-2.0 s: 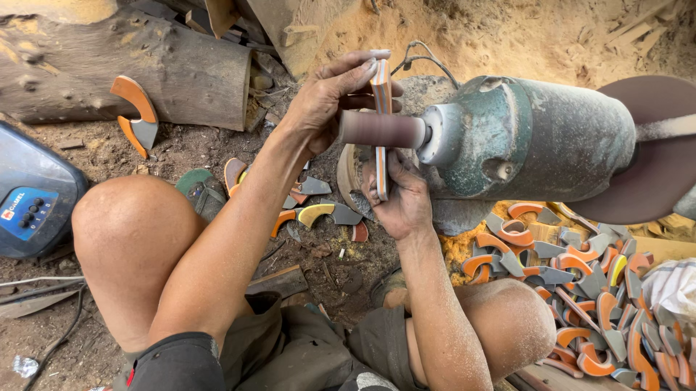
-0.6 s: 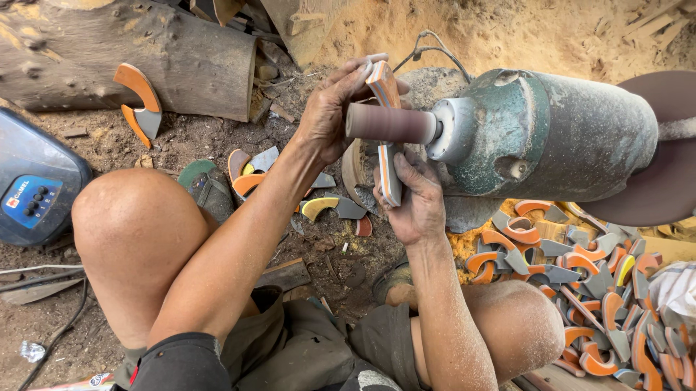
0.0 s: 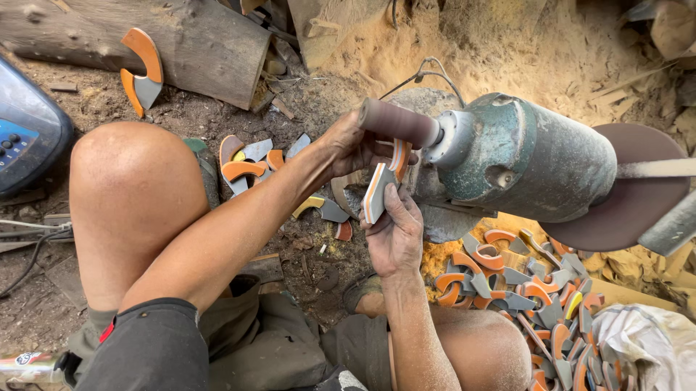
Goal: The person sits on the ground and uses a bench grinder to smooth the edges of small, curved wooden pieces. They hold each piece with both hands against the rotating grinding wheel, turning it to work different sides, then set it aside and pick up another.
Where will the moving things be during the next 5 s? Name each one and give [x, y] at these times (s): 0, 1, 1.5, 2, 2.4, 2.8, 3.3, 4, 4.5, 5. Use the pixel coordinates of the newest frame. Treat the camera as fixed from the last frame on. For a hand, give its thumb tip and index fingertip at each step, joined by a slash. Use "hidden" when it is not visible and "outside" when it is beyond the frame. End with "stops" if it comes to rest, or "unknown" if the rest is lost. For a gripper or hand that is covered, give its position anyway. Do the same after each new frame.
orange and gray curved wooden piece: [389, 174] [384, 171] [392, 184] [382, 178] [393, 157] [399, 145] [397, 145] [392, 153] [395, 146] [388, 174]
left hand: [385, 101]/[411, 119] [388, 132]/[401, 135] [386, 184]/[397, 179] [374, 143]/[377, 123] [387, 135]/[394, 128] [394, 121]/[398, 103] [390, 127]/[396, 115] [389, 132]/[398, 125] [390, 123]/[399, 106] [385, 159]/[395, 137]
right hand: [396, 189]/[384, 182] [398, 160]/[375, 180] [432, 177]/[379, 187] [384, 206]/[370, 186] [374, 163]/[376, 173] [379, 155]/[378, 162] [375, 154]/[375, 164] [368, 167]/[372, 178] [373, 158]/[377, 175] [361, 198]/[366, 212]

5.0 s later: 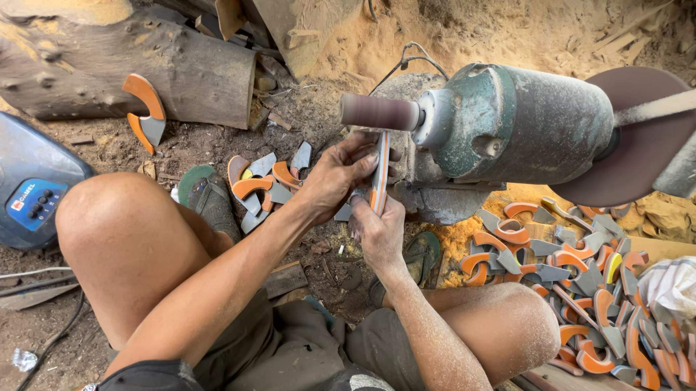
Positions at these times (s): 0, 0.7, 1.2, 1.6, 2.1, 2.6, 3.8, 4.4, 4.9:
orange and gray curved wooden piece: [381, 174] [388, 146] [383, 176] [380, 151] [381, 167] [379, 186] [386, 147] [381, 187] [381, 203]
left hand: [374, 160]/[383, 135] [381, 113]/[394, 103] [378, 163]/[386, 137] [374, 120]/[375, 107] [375, 132]/[380, 125] [369, 144]/[377, 132] [381, 104]/[389, 90] [367, 134]/[382, 135] [361, 190]/[372, 176]
right hand: [356, 203]/[363, 216] [379, 168]/[383, 174] [361, 202]/[360, 213] [363, 149]/[362, 156] [364, 167]/[364, 179] [393, 168]/[375, 179] [395, 130]/[382, 137] [390, 179]/[379, 184] [385, 182]/[371, 189]

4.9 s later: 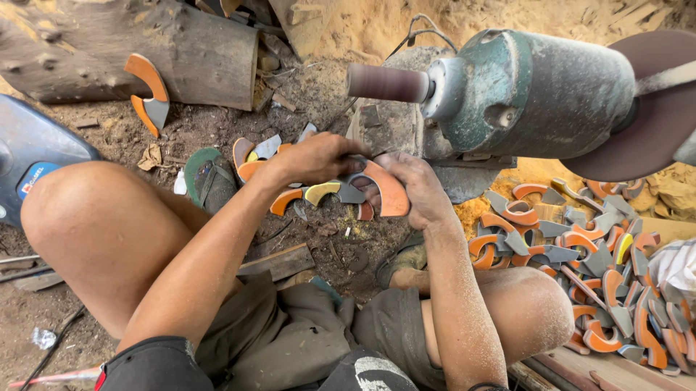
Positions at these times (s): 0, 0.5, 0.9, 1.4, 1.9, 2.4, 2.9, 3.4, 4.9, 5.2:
orange and gray curved wooden piece: [381, 179] [356, 127] [358, 125] [370, 99] [394, 70] [403, 60] [402, 62] [391, 79] [372, 134] [368, 145]
left hand: [360, 166]/[371, 153] [344, 132]/[354, 125] [348, 132]/[353, 123] [357, 112]/[369, 100] [373, 99]/[381, 95] [380, 76]/[388, 67] [378, 81]/[387, 74] [377, 100]/[385, 100] [348, 134]/[359, 124] [349, 123]/[348, 85]
right hand: [383, 156]/[370, 164] [343, 166]/[357, 149] [350, 156]/[352, 157] [350, 138]/[346, 138] [360, 120]/[366, 128] [359, 108]/[365, 116] [360, 112]/[369, 119] [374, 123]/[372, 117] [410, 130]/[390, 130] [357, 162]/[353, 150]

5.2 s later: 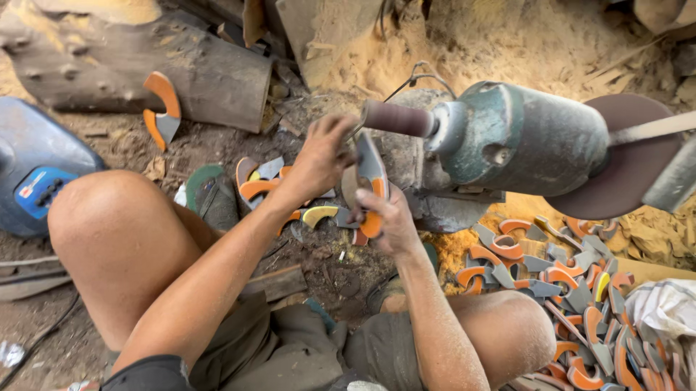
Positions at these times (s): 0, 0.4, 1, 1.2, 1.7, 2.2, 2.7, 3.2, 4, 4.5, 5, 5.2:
orange and gray curved wooden piece: [375, 185] [378, 166] [377, 172] [381, 175] [377, 194] [386, 169] [391, 156] [387, 173] [382, 188] [397, 155] [395, 182] [391, 198]
left hand: [359, 163]/[361, 129] [373, 139]/[383, 124] [378, 138]/[385, 130] [376, 145]/[385, 138] [370, 147]/[382, 142] [388, 134]/[398, 136] [389, 111]/[396, 103] [387, 133]/[396, 129] [377, 147]/[396, 142] [384, 112]/[402, 126] [389, 144]/[401, 137] [385, 168]/[398, 150]
right hand: [364, 199]/[360, 188] [359, 167]/[360, 177] [370, 157]/[365, 162] [366, 175]/[385, 166] [390, 177]/[369, 175] [394, 151]/[382, 153] [399, 133]/[383, 135] [394, 156]/[387, 163] [397, 174]/[384, 182] [405, 143]/[400, 146] [409, 163]/[395, 166] [406, 184]/[389, 183]

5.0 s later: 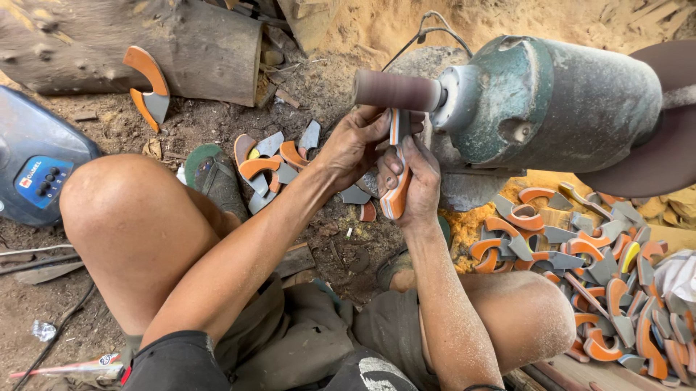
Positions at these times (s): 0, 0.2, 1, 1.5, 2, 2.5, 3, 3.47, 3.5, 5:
orange and gray curved wooden piece: [398, 161] [394, 180] [388, 133] [381, 161] [402, 222] [626, 294] hidden hidden hidden hidden
yellow and gray curved wooden piece: [346, 194] [346, 194] [346, 194] [346, 194] [346, 194] [361, 200] [403, 210] [398, 179] [397, 178] [396, 122]
left hand: [389, 118]/[402, 107] [385, 146]/[400, 123] [385, 89]/[391, 75] [385, 118]/[393, 107] [336, 176]/[341, 169] [332, 197]/[333, 184] [356, 183]/[372, 168] [387, 141]/[398, 131] [388, 140]/[401, 132] [385, 97]/[389, 96]
right hand: [413, 139]/[397, 142] [410, 163]/[392, 162] [403, 117]/[382, 123] [396, 145]/[375, 158] [404, 224]/[400, 212] [621, 299]/[651, 308] [385, 236]/[399, 191] [362, 187]/[360, 188] [363, 186]/[359, 187] [382, 169]/[380, 179]

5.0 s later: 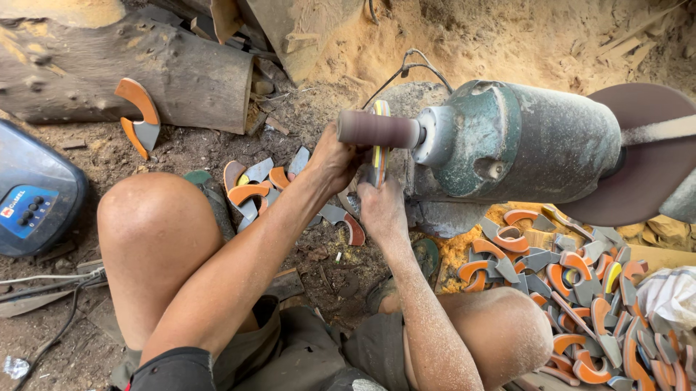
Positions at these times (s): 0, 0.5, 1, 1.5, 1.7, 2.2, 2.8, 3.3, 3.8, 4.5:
yellow and gray curved wooden piece: [380, 152] [383, 109] [374, 161] [379, 203] [372, 201] [367, 182] [375, 122] [374, 148] [369, 195] [369, 169]
left hand: [371, 122]/[375, 121] [374, 83]/[381, 86] [368, 131]/[375, 125] [381, 167]/[392, 150] [381, 170]/[388, 154] [374, 147]/[378, 147] [367, 89]/[373, 92] [369, 109]/[374, 112] [373, 153]/[380, 148] [361, 124]/[370, 120]
right hand: [368, 191]/[367, 201] [375, 165]/[373, 169] [363, 191]/[363, 197] [350, 205]/[348, 211] [337, 201]/[339, 197] [333, 199]/[333, 193] [355, 163]/[351, 161] [353, 176]/[345, 183] [326, 203]/[323, 205] [338, 189]/[333, 183]

